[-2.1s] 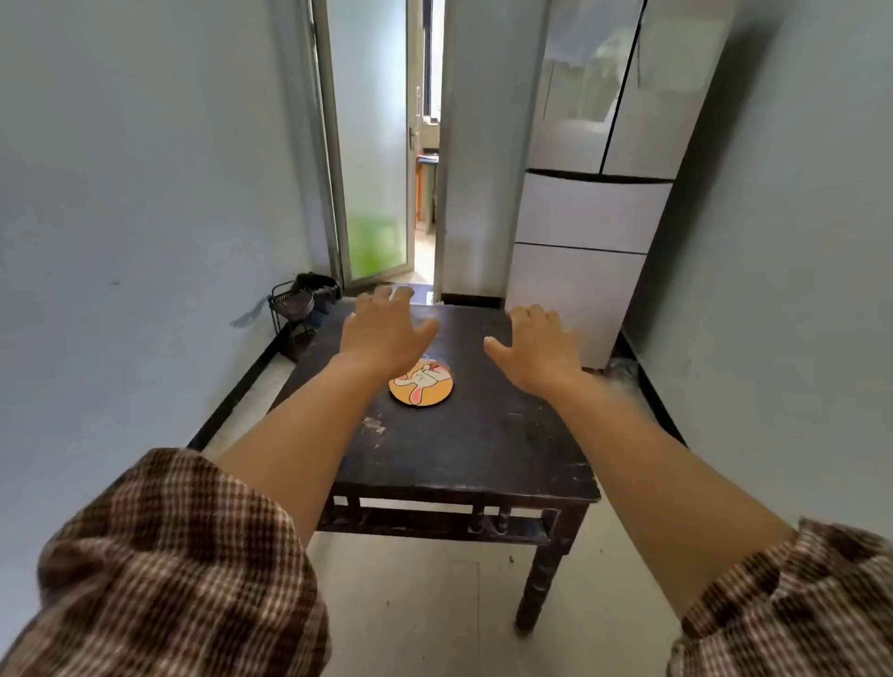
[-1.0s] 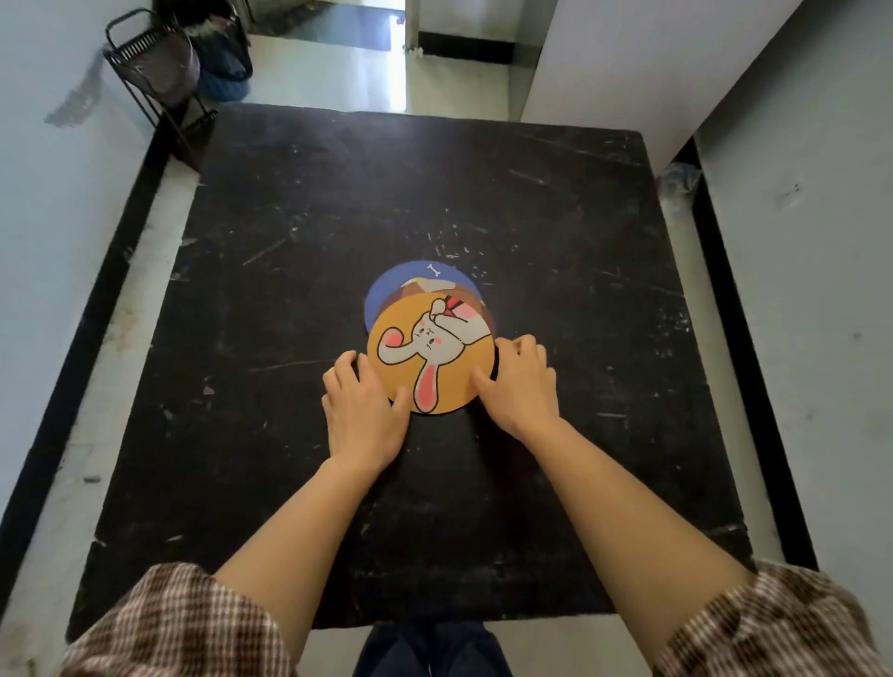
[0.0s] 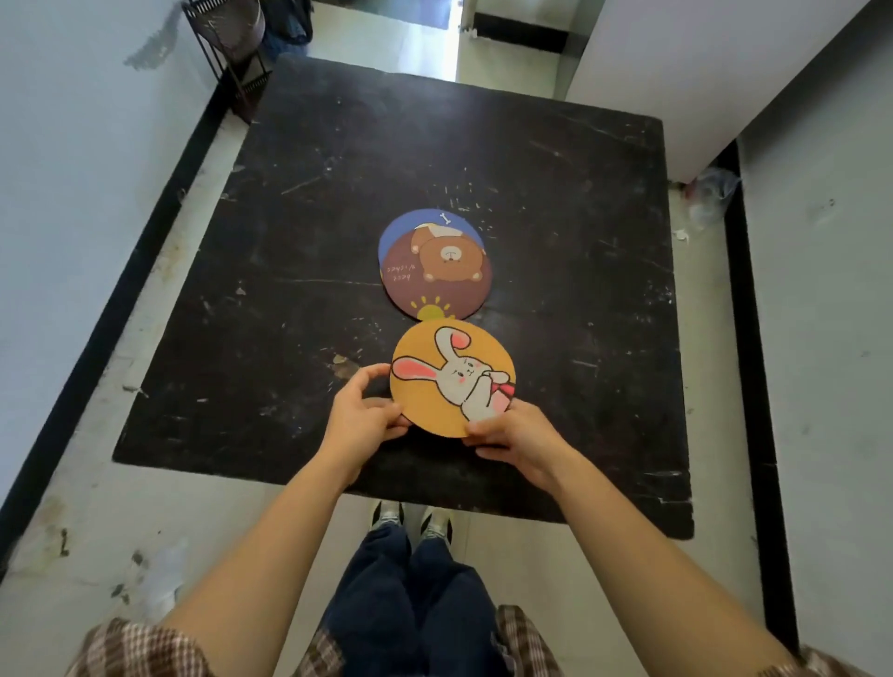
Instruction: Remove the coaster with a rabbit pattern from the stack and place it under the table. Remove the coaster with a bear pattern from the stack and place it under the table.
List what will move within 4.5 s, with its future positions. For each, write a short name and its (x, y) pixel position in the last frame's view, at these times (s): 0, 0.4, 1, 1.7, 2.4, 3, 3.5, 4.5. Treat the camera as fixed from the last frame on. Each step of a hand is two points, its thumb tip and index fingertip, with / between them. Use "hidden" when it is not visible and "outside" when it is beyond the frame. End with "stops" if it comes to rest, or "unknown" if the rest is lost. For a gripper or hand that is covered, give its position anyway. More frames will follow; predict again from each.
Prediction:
orange rabbit coaster: (452, 377) (428, 441) (423, 438) stops
left hand: (397, 406)/(391, 367) (374, 420)/(377, 392) (362, 423)/(363, 403) (364, 418)/(364, 405) (499, 424)/(494, 398) (707, 435)/(676, 409) (663, 340)/(632, 325) (516, 272)/(488, 284)
right hand: (468, 429)/(466, 407) (484, 442)/(482, 448) (476, 452)/(479, 455) (477, 453)/(484, 457) (553, 442)/(569, 436) (747, 444)/(743, 418) (697, 342)/(690, 327) (529, 232)/(509, 223)

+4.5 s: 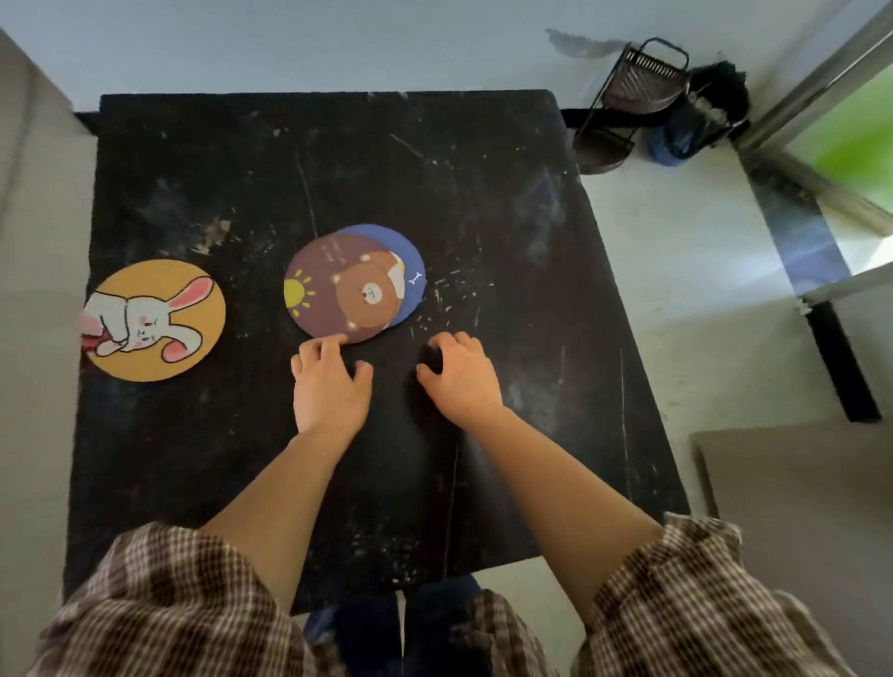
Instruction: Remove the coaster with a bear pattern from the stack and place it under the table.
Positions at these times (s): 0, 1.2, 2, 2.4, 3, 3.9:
brown bear and sun coaster: (343, 288) (365, 308) (433, 496) (435, 507) stops
left hand: (357, 359)/(338, 335) (336, 342)/(318, 344) (375, 493)/(368, 468) (389, 511)/(367, 470) (376, 513)/(360, 486) (430, 505)/(423, 475)
right hand: (418, 363)/(433, 342) (412, 330)/(410, 321) (486, 493)/(499, 499) (492, 515)/(503, 524) (482, 510)/(489, 521) (513, 504)/(527, 490)

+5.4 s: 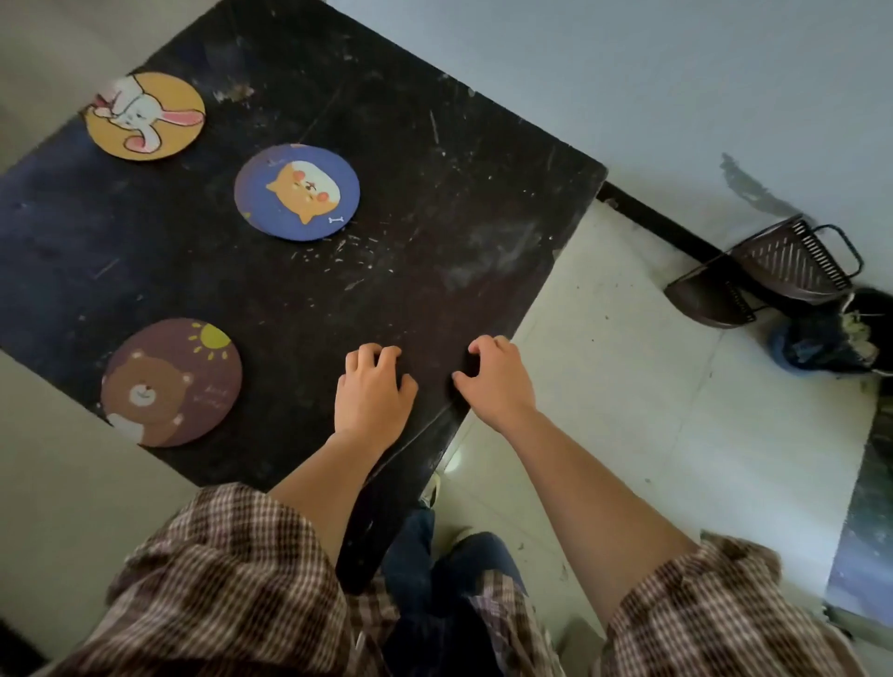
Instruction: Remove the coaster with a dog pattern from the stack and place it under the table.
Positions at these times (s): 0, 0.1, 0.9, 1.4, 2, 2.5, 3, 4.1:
blue dog coaster: (301, 193) (301, 193) (301, 193) (301, 193) (301, 193) (305, 194) (344, 207) (476, 294)
left hand: (408, 370)/(394, 344) (414, 363)/(396, 338) (453, 316)/(424, 308) (385, 255)/(356, 253) (330, 222)/(288, 239) (311, 224)/(289, 239) (332, 237)/(301, 246) (469, 332)/(442, 340)
right hand: (453, 368)/(467, 346) (459, 355)/(471, 333) (482, 297)/(476, 273) (415, 234)/(410, 213) (362, 185)/(356, 161) (346, 170)/(349, 167) (395, 203)/(386, 193) (524, 277)/(525, 281)

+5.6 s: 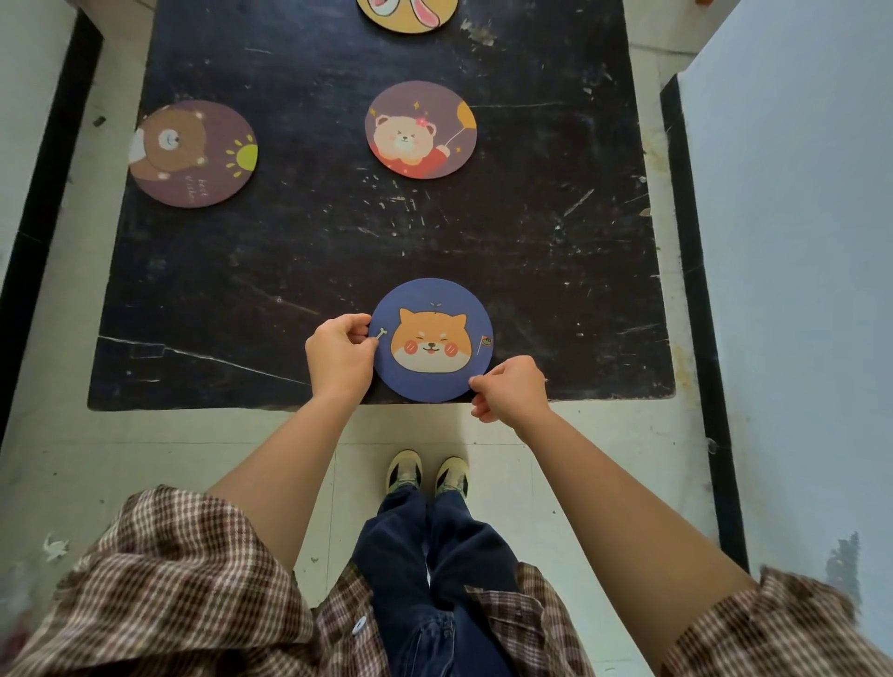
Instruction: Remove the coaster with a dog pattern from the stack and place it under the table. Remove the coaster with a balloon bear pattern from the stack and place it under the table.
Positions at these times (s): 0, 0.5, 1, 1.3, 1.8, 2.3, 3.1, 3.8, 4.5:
left hand: (374, 333)/(365, 316) (372, 333)/(363, 308) (451, 337)/(449, 315) (523, 316)/(513, 287) (620, 309)/(591, 285) (583, 246)/(550, 235) (537, 175)/(507, 187) (473, 145)/(442, 166) (428, 162)/(425, 162)
right hand: (474, 377)/(475, 391) (471, 371)/(477, 383) (509, 346)/(521, 345) (569, 322)/(579, 311) (645, 304)/(643, 282) (612, 230)/(600, 208) (535, 131)/(511, 120) (463, 87)/(435, 76) (439, 92)/(415, 75)

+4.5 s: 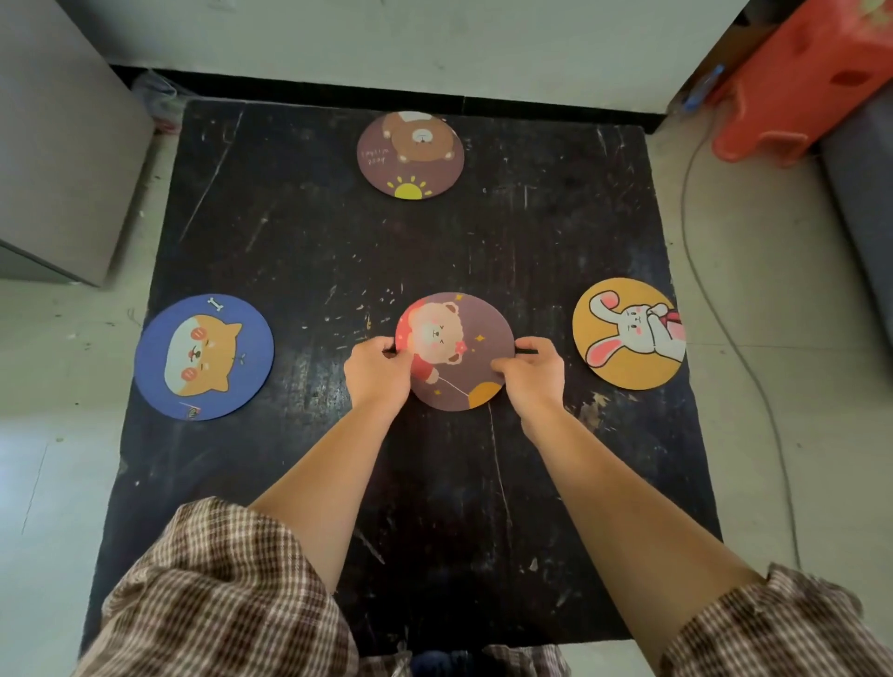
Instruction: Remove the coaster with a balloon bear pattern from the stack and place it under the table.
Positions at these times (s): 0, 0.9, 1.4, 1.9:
purple balloon bear coaster: (455, 350) (459, 507) (453, 569) (448, 568)
left hand: (402, 348)/(407, 347) (404, 501)/(402, 490) (402, 581)/(391, 562) (395, 594)/(378, 563)
right hand: (494, 361)/(517, 338) (523, 491)/(508, 476) (514, 562)/(509, 531) (510, 565)/(511, 538)

